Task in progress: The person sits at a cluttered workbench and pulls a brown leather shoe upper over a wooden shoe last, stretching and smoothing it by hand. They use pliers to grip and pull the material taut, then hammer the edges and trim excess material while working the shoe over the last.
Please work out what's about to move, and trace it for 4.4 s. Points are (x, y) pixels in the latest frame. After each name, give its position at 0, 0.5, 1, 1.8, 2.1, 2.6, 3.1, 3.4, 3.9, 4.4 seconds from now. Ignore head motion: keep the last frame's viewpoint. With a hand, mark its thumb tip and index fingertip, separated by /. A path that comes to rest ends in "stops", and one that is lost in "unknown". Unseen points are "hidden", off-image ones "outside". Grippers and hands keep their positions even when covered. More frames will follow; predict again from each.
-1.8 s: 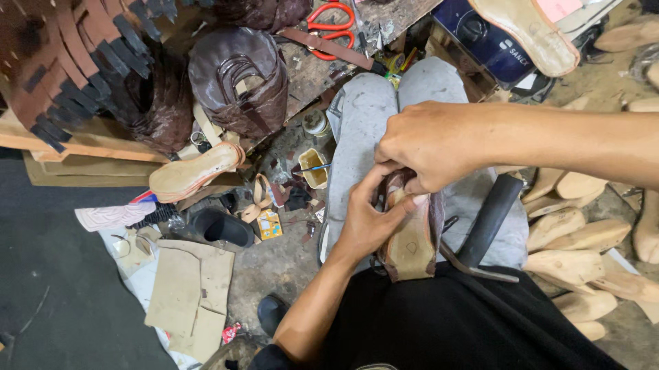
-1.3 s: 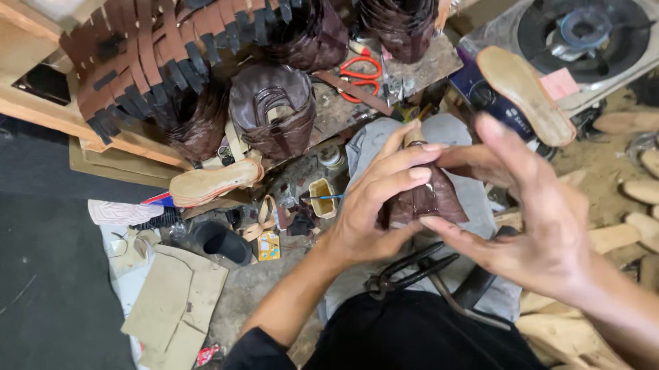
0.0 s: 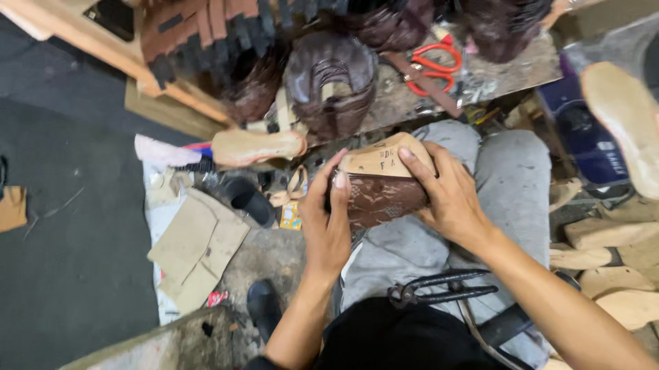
brown leather shoe upper on wooden last: (385, 187) (386, 188) (448, 172) (484, 174) (485, 176) (489, 179) (483, 174) (480, 175) (481, 172) (482, 169)
black metal lasting pliers: (438, 288) (438, 288) (438, 288) (499, 248) (503, 248) (523, 227) (469, 239) (461, 237) (459, 232) (477, 226)
left hand: (340, 180)/(343, 158) (326, 173)/(338, 162) (429, 192)/(419, 147) (478, 184)/(497, 153) (472, 195)/(495, 159) (449, 205)/(462, 168) (434, 208)/(451, 180) (434, 209)/(452, 181) (449, 197)/(458, 163) (453, 195)/(465, 153)
right hand: (413, 206)/(403, 153) (404, 201)/(396, 159) (471, 218)/(471, 138) (491, 252)/(483, 242) (493, 249)/(488, 239) (500, 226)/(508, 239) (460, 249)/(468, 243) (452, 247)/(472, 245) (464, 239)/(477, 234) (483, 237)/(496, 230)

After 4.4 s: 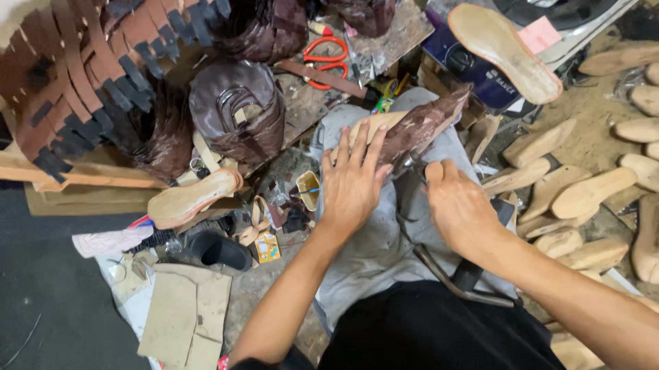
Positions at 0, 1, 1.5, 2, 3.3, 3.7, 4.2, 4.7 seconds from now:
brown leather shoe upper on wooden last: (402, 134) (401, 135) (405, 138) (418, 141) (415, 127) (414, 130) (412, 136) (437, 103)
black metal lasting pliers: (420, 185) (437, 161) (405, 278) (417, 279) stops
cobbler's hammer with black handle: (472, 267) (472, 267) (472, 267) (535, 302) (425, 169) (438, 165) (501, 151) (506, 276)
left hand: (389, 167)/(381, 126) (408, 143)/(409, 102) (416, 137)/(417, 109) (421, 174)/(421, 108) (376, 158)/(360, 128) (373, 159)/(356, 128) (373, 161)/(355, 130) (442, 126)/(469, 57)
right hand: (430, 193)/(438, 182) (445, 175)/(453, 163) (421, 293)/(416, 273) (548, 297)/(521, 266) (421, 175)/(431, 165) (428, 172)/(436, 154) (480, 170)/(485, 164) (434, 261)/(438, 252)

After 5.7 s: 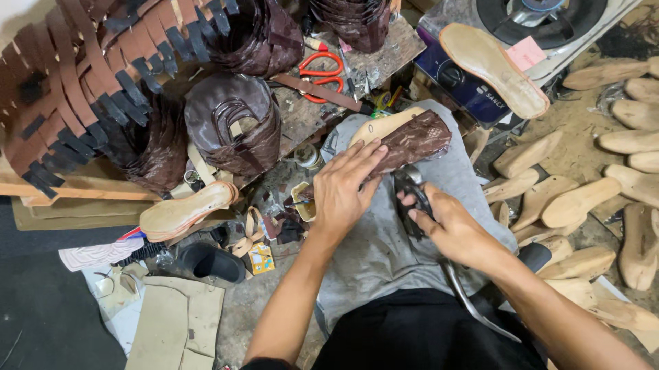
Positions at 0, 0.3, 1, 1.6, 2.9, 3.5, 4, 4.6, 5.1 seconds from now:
black metal lasting pliers: (414, 203) (409, 197) (406, 188) (420, 177) (398, 217) (385, 209) (386, 205) (393, 201) (397, 194)
left hand: (380, 177)/(383, 146) (377, 181)/(383, 148) (388, 158)/(383, 132) (399, 148)/(401, 117) (368, 196)/(375, 150) (361, 194)/(369, 152) (362, 179)/(365, 146) (368, 177)/(367, 142) (377, 171)/(377, 134)
right hand: (411, 213)/(410, 201) (404, 206)/(418, 202) (424, 195)/(427, 179) (437, 188)/(436, 173) (391, 221)/(385, 219) (404, 227)/(398, 211) (399, 218)/(399, 205) (393, 211)/(404, 204) (395, 202)/(410, 197)

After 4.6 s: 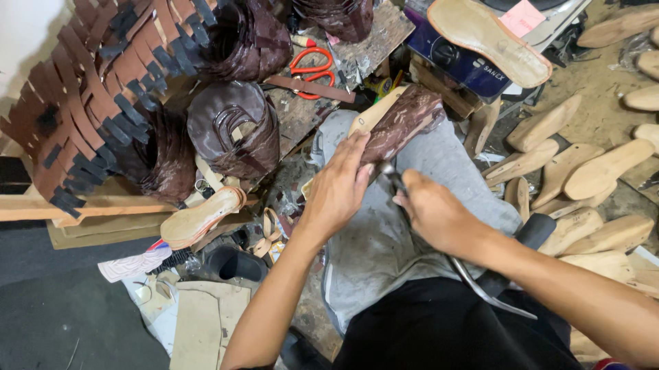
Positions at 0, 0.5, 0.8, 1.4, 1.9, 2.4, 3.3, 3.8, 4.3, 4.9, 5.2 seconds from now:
brown leather shoe upper on wooden last: (385, 132) (383, 131) (385, 133) (392, 125) (399, 132) (402, 148) (403, 146) (408, 145) (404, 148) (399, 149) (399, 149)
black metal lasting pliers: (397, 189) (401, 181) (400, 247) (414, 260) stops
cobbler's hammer with black handle: (505, 269) (505, 269) (505, 269) (506, 266) (540, 295) (638, 169) (453, 170) (448, 217) (449, 197) (480, 143) (470, 139)
left hand: (368, 167)/(363, 133) (377, 160)/(372, 122) (377, 151)/(372, 115) (395, 135)/(390, 98) (383, 177)/(367, 127) (372, 189)/(369, 159) (373, 189)/(370, 158) (374, 190)/(372, 163) (377, 192)/(370, 162) (374, 189)/(368, 159) (373, 188)/(367, 158)
right hand: (398, 199)/(409, 190) (400, 189)/(415, 183) (400, 257)/(401, 241) (502, 243)/(496, 223) (572, 301)/(535, 272) (589, 192)/(597, 157) (447, 195)/(451, 183) (427, 213)/(436, 189) (428, 195)/(439, 183) (459, 149)/(468, 133) (455, 151)/(465, 134)

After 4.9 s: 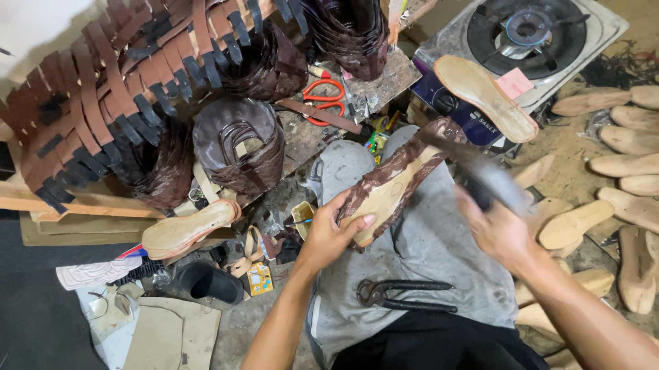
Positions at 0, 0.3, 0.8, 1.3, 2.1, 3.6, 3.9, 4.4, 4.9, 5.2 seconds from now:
brown leather shoe upper on wooden last: (397, 183) (397, 183) (392, 193) (390, 193) (385, 176) (409, 270) (396, 231) (396, 215) (389, 191) (393, 199)
cobbler's hammer with black handle: (482, 187) (472, 183) (499, 313) stops
left hand: (371, 218)/(367, 189) (370, 217)/(366, 188) (332, 218)/(353, 186) (340, 198)/(313, 168) (346, 178)/(403, 179) (369, 231)/(400, 234) (363, 249)/(375, 201) (329, 220)/(343, 162) (420, 200)/(417, 151) (432, 201)/(417, 163)
right hand: (455, 190)/(464, 177) (450, 191)/(460, 178) (509, 254)/(507, 250) (438, 191)/(436, 181) (442, 192)/(435, 192) (422, 257)/(447, 208) (445, 249)/(424, 198) (427, 240)/(439, 180) (477, 168)/(465, 148) (453, 148)/(428, 158)

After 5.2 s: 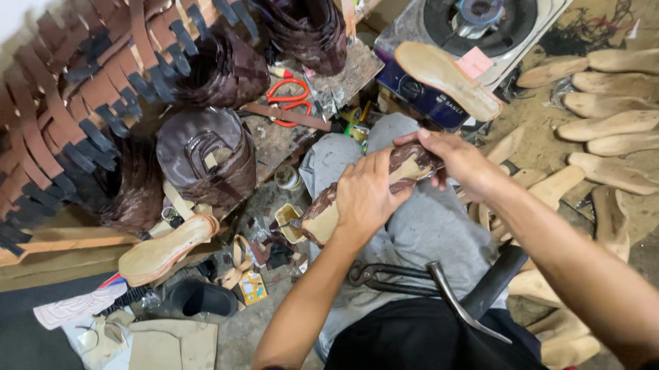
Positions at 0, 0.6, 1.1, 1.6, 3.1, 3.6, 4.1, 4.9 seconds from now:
brown leather shoe upper on wooden last: (371, 191) (366, 197) (364, 197) (359, 189) (366, 191) (392, 176) (384, 175) (382, 191)
black metal lasting pliers: (393, 279) (393, 279) (393, 279) (393, 279) (393, 279) (393, 279) (393, 279) (415, 237)
cobbler's hammer with black handle: (486, 292) (486, 292) (486, 292) (480, 289) (526, 196) (485, 273) (484, 296) (484, 296)
left hand: (409, 189)/(389, 152) (410, 195)/(388, 164) (408, 197)/(385, 168) (400, 174)/(368, 156) (405, 176)/(376, 160) (413, 198)/(402, 146) (349, 160)/(294, 139) (341, 190)/(322, 160)
right hand: (422, 133)/(400, 146) (411, 153)/(395, 155) (405, 164)/(399, 159) (503, 290)/(475, 245) (466, 197)/(462, 190) (478, 281)/(472, 274) (454, 196)/(451, 188) (409, 255)/(403, 239)

